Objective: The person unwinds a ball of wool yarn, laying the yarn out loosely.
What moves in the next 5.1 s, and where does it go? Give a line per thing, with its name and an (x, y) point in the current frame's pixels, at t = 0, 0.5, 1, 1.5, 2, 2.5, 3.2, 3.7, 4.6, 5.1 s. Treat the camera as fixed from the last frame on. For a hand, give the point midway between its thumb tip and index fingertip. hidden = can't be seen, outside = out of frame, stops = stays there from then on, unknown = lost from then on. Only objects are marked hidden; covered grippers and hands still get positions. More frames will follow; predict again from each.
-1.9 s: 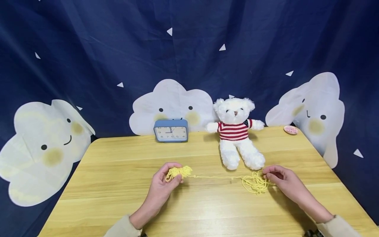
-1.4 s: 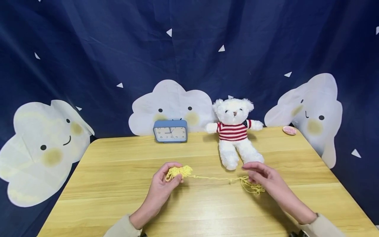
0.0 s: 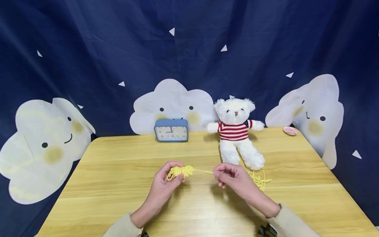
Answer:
yellow wool yarn ball: (181, 171) (178, 171) (174, 169) (174, 169) (180, 171) (182, 171) (185, 170) (183, 170) (175, 169) (172, 169)
left hand: (183, 172) (180, 171) (176, 170) (174, 169) (182, 172) (184, 172) (186, 172) (185, 170) (178, 169) (175, 169)
right hand: (214, 176) (241, 170) (258, 173) (267, 172) (261, 176) (259, 172) (211, 175) (202, 179) (241, 173) (254, 174)

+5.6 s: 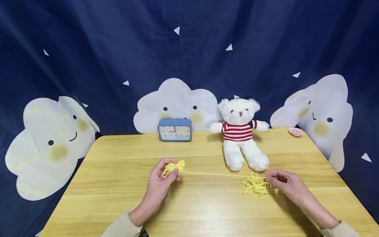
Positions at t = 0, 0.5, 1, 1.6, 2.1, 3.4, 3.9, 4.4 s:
yellow wool yarn ball: (174, 167) (175, 168) (180, 169) (184, 170) (186, 169) (188, 171) (183, 170) (178, 169)
left hand: (177, 167) (178, 166) (179, 170) (185, 170) (186, 169) (190, 171) (185, 170) (178, 169)
right hand: (267, 179) (269, 180) (268, 183) (265, 181) (257, 173) (214, 181) (241, 174) (260, 181)

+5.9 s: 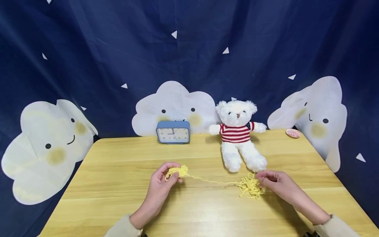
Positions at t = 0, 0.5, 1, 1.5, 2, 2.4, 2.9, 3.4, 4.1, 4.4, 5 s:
left hand: (179, 171) (181, 172) (185, 172) (184, 172) (180, 172) (180, 171) (175, 170) (171, 169) (173, 168) (175, 170) (180, 171)
right hand: (257, 181) (238, 176) (204, 177) (200, 181) (223, 167) (244, 165) (264, 168) (270, 170) (261, 180) (259, 181) (245, 172)

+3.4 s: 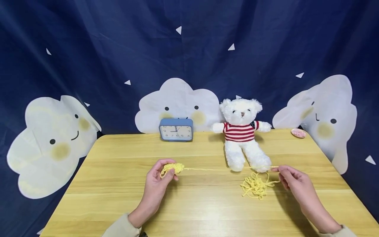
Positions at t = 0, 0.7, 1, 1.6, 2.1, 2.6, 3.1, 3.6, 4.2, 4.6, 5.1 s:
yellow wool yarn ball: (173, 169) (174, 168) (176, 169) (180, 170) (181, 171) (182, 171) (180, 171) (178, 170) (174, 169) (171, 169) (171, 169)
left hand: (174, 167) (176, 167) (178, 168) (182, 169) (183, 169) (183, 170) (183, 170) (181, 169) (177, 167) (174, 167) (174, 166)
right hand: (275, 170) (265, 180) (263, 181) (248, 172) (215, 173) (194, 180) (211, 174) (238, 170) (260, 174) (265, 179) (268, 178)

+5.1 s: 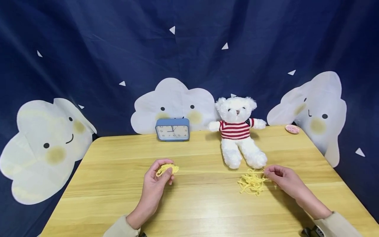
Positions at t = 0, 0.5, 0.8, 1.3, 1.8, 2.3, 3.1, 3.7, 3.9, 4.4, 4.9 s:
yellow wool yarn ball: (168, 169) (173, 167) (176, 168) (180, 168) (183, 170) (182, 168) (178, 171) (174, 169) stops
left hand: (172, 166) (177, 167) (180, 167) (183, 167) (185, 168) (184, 167) (179, 170) (175, 168) stops
right hand: (264, 174) (260, 178) (257, 180) (241, 170) (203, 176) (206, 178) (239, 163) (261, 165) (266, 166) (268, 174) (259, 176)

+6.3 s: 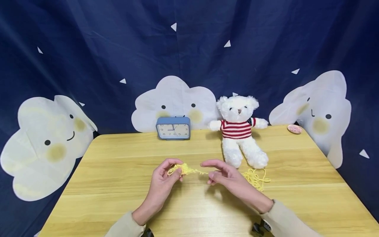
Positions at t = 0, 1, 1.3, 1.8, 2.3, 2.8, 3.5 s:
yellow wool yarn ball: (180, 169) (178, 168) (176, 168) (175, 170) (172, 167) (169, 166) (172, 167)
left hand: (182, 168) (180, 167) (177, 166) (176, 167) (170, 164) (169, 162) (174, 165)
right hand: (205, 171) (215, 172) (227, 169) (246, 161) (262, 165) (268, 172) (261, 178)

